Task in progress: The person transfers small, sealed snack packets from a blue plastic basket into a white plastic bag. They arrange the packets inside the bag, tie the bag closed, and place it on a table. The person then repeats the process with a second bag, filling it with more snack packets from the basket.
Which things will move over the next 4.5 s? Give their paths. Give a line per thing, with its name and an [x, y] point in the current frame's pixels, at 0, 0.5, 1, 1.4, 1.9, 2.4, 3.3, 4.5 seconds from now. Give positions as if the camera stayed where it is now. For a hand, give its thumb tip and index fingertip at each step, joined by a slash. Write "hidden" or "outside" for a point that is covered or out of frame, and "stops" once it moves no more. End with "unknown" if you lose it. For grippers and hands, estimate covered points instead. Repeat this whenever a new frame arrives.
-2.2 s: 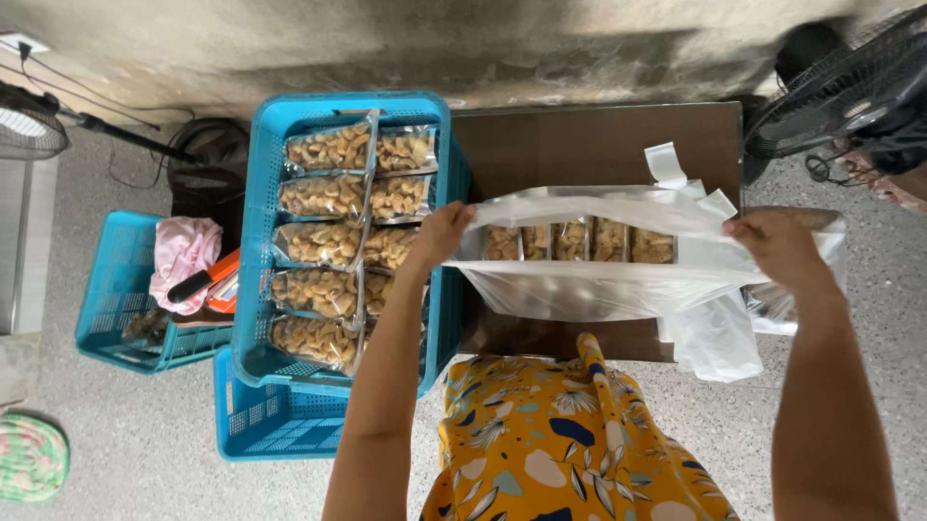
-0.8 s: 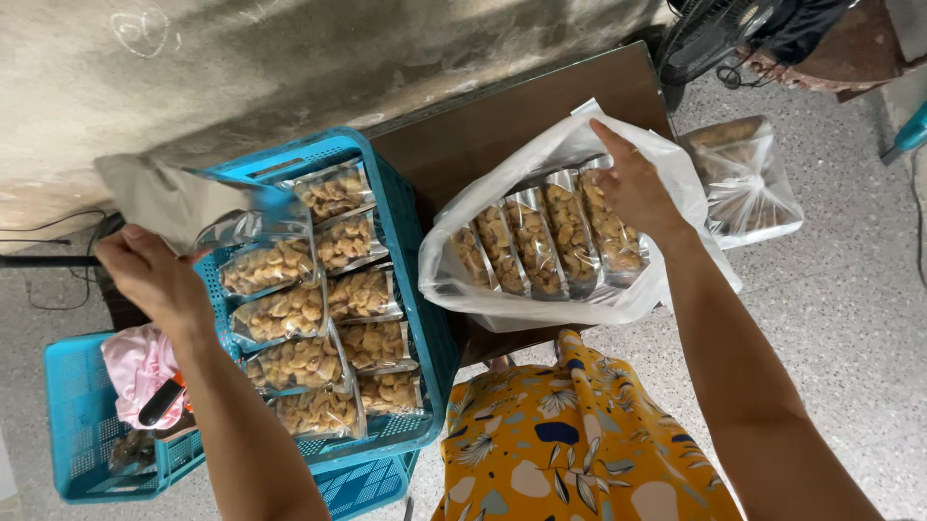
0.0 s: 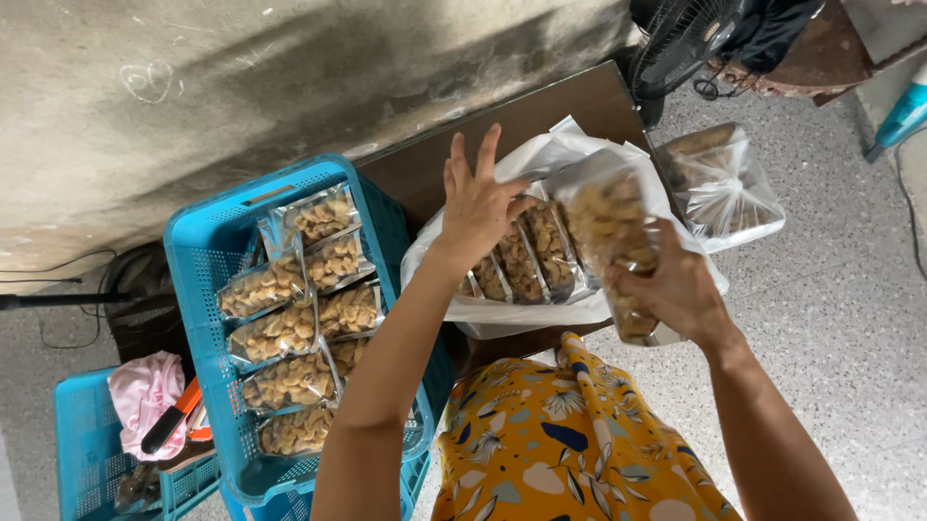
white plastic carrier bag: [543, 239] [527, 238] [508, 219] [508, 219] [508, 219] [508, 219] [508, 219] [540, 223]
clear and silver snack packet: [616, 243] [566, 211] [542, 207] [538, 201] stops
clear and silver snack packet: [262, 288] [262, 288] [247, 285] [241, 271] [379, 256] [537, 204] [529, 205] [529, 205]
clear and silver snack packet: [274, 334] [274, 334] [274, 334] [274, 334] [274, 334] [258, 304] [376, 215] [513, 230]
left hand: [529, 192]/[527, 182] [488, 180]/[519, 152] [314, 266]/[276, 267] [231, 259]/[238, 268] [374, 273]/[386, 266] [330, 282]/[285, 270] [326, 250]/[327, 235] [519, 330]/[538, 312]
right hand: [615, 272]/[642, 234] [571, 227]/[593, 192] [556, 224]/[604, 167] [547, 219]/[551, 192] [418, 293]/[446, 223] [531, 241]/[552, 186] [462, 272]/[500, 197] [513, 260]/[541, 211]

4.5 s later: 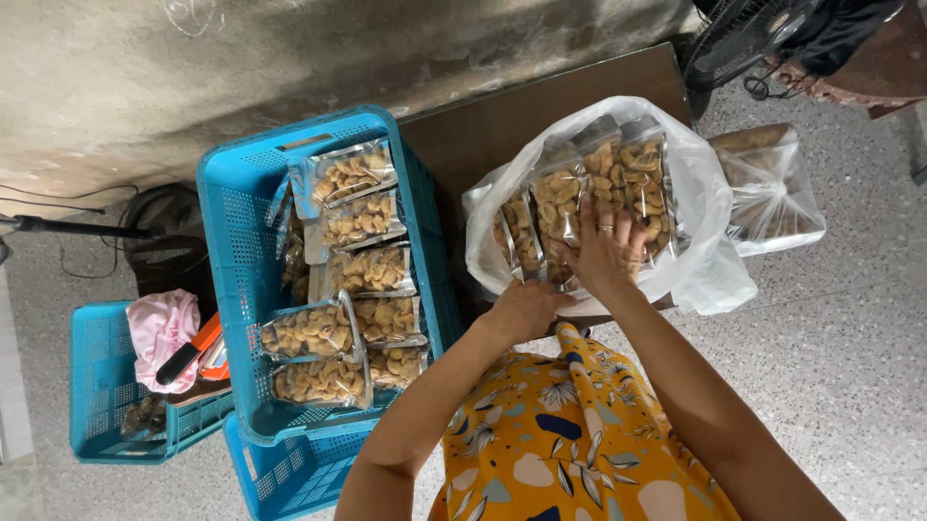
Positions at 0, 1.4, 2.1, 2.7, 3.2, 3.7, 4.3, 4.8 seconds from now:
clear and silver snack packet: [307, 331] [400, 240] [530, 196] [529, 211] [534, 222] stops
clear and silver snack packet: [319, 382] [319, 382] [319, 382] [319, 382] [313, 377] [281, 296] [589, 195] [523, 217]
left hand: [553, 318]/[574, 302] [397, 251]/[307, 206] [494, 271]/[479, 210] [493, 265]/[476, 209] [382, 363]/[347, 354] [268, 326]/[280, 319] [498, 207]/[499, 201] [488, 225]/[473, 170]
right hand: [554, 245]/[589, 197] [463, 295]/[498, 222] [516, 214]/[560, 172] [515, 246]/[560, 198] [549, 210]/[594, 167] [448, 328]/[471, 238] [558, 226]/[591, 204] [511, 233]/[553, 214]

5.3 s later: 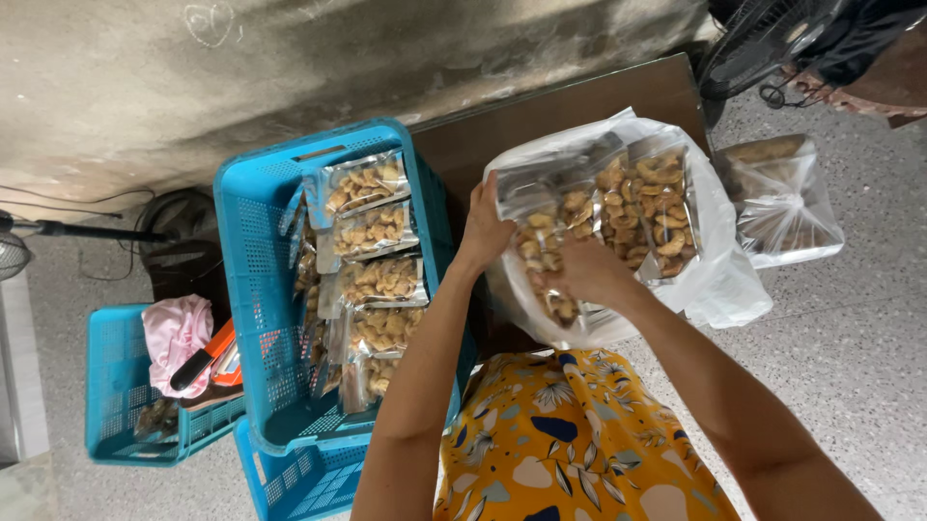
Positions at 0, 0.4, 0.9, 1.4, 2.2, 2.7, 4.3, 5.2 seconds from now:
white plastic carrier bag: [605, 232] [605, 226] [599, 233] [628, 227] [618, 229] [626, 225] [622, 227] [624, 240]
clear and silver snack packet: [540, 253] [504, 254] [518, 247] [518, 247] [518, 247] [518, 247] hidden hidden
left hand: [511, 220]/[491, 162] [490, 236]/[497, 185] [505, 234]/[490, 218] [462, 196]/[458, 193] [669, 268]/[623, 194] [496, 224]/[484, 212] [423, 239]/[358, 198] [561, 210]/[562, 195]
right hand: [533, 280]/[565, 251] [493, 265]/[528, 227] [681, 166]/[757, 135] [783, 139]/[783, 136] [744, 170]/[746, 147] [740, 159]/[732, 175] unknown

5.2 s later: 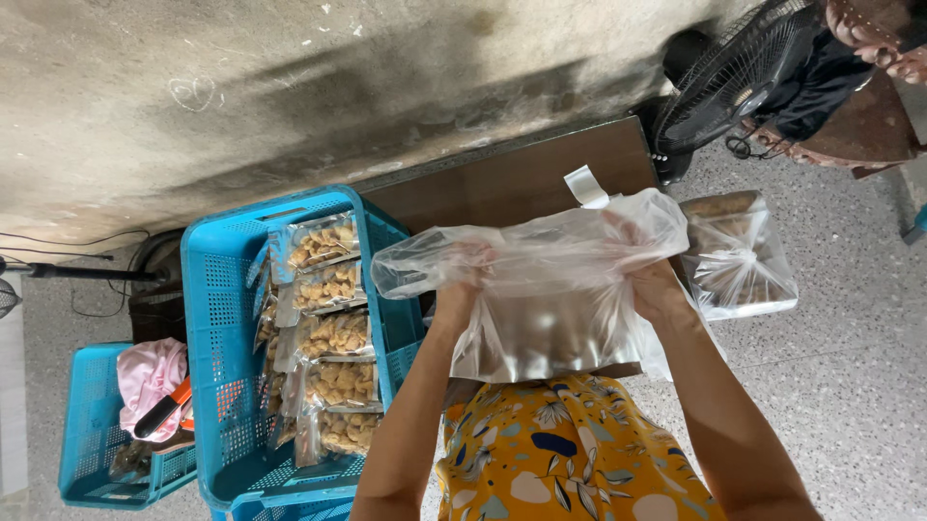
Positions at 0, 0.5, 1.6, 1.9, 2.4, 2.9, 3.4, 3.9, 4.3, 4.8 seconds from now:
white plastic carrier bag: [543, 289] [542, 304] [539, 304] [540, 311] [539, 308] [542, 308] [544, 305] [541, 298] [543, 301] [535, 303]
left hand: [485, 262]/[491, 246] [433, 260]/[423, 220] [481, 246]/[519, 249] [509, 248]/[523, 286] [561, 270]/[554, 242] [531, 270]/[520, 240] [549, 255]/[522, 230] [540, 208]/[545, 209] [531, 222]/[535, 214] [545, 238]/[552, 258]
right hand: [615, 242]/[600, 229] [664, 268]/[630, 239] [635, 233]/[609, 240] [612, 239]/[588, 262] [555, 270]/[545, 259] [556, 280]/[546, 270] [555, 264]/[571, 252] [567, 288]/[576, 298] [609, 303]/[635, 324] [552, 268]/[557, 248]

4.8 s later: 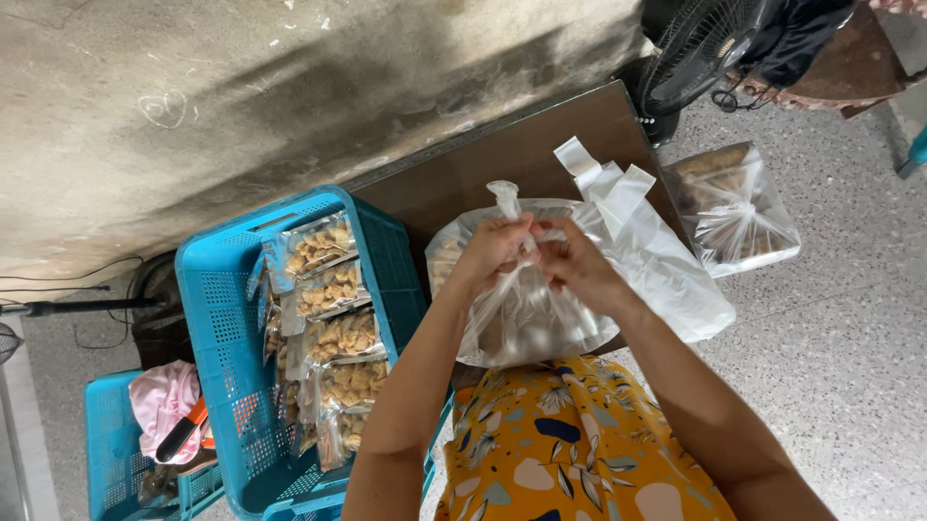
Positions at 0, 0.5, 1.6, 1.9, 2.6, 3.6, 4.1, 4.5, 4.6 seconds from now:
white plastic carrier bag: [524, 285] [521, 278] [523, 286] [529, 282] [523, 269] [707, 250] outside outside outside
left hand: [527, 219]/[536, 238] [471, 208]/[476, 203] [519, 265]/[522, 247] [526, 257]/[527, 249] [499, 234]/[512, 216] [591, 237]/[560, 188] [905, 148]/[884, 125] [862, 144]/[848, 130] [775, 168]/[763, 158]
right hand: [536, 248]/[540, 227] [514, 260]/[526, 254] [541, 265]/[547, 256] [544, 251]/[548, 233] [548, 291]/[552, 248] [709, 223]/[728, 220] outside outside outside

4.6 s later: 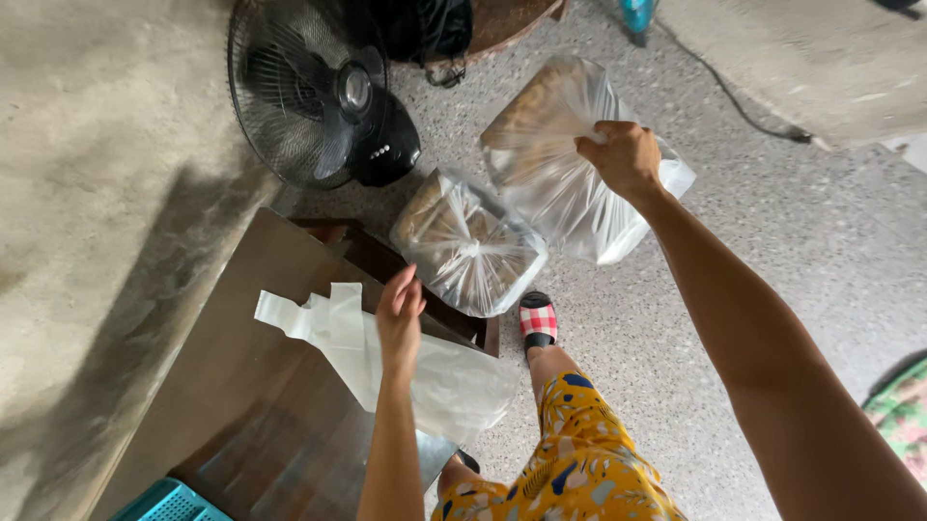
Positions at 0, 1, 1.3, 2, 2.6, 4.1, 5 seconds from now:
white plastic carrier bag: [579, 159] [568, 175] [561, 187] stops
stack of folded white plastic bags: [413, 362] [413, 359] [401, 358] [454, 348] outside stops
white plastic carrier bag: hidden hidden [384, 365] outside outside outside [182, 436]
left hand: [415, 286]/[411, 270] [385, 401]/[386, 399] [378, 385]/[382, 388] outside outside outside outside
right hand: [580, 146]/[597, 137] [559, 194]/[571, 161] [417, 382]/[410, 336] [455, 335]/[438, 309] outside outside [349, 433]/[336, 421]

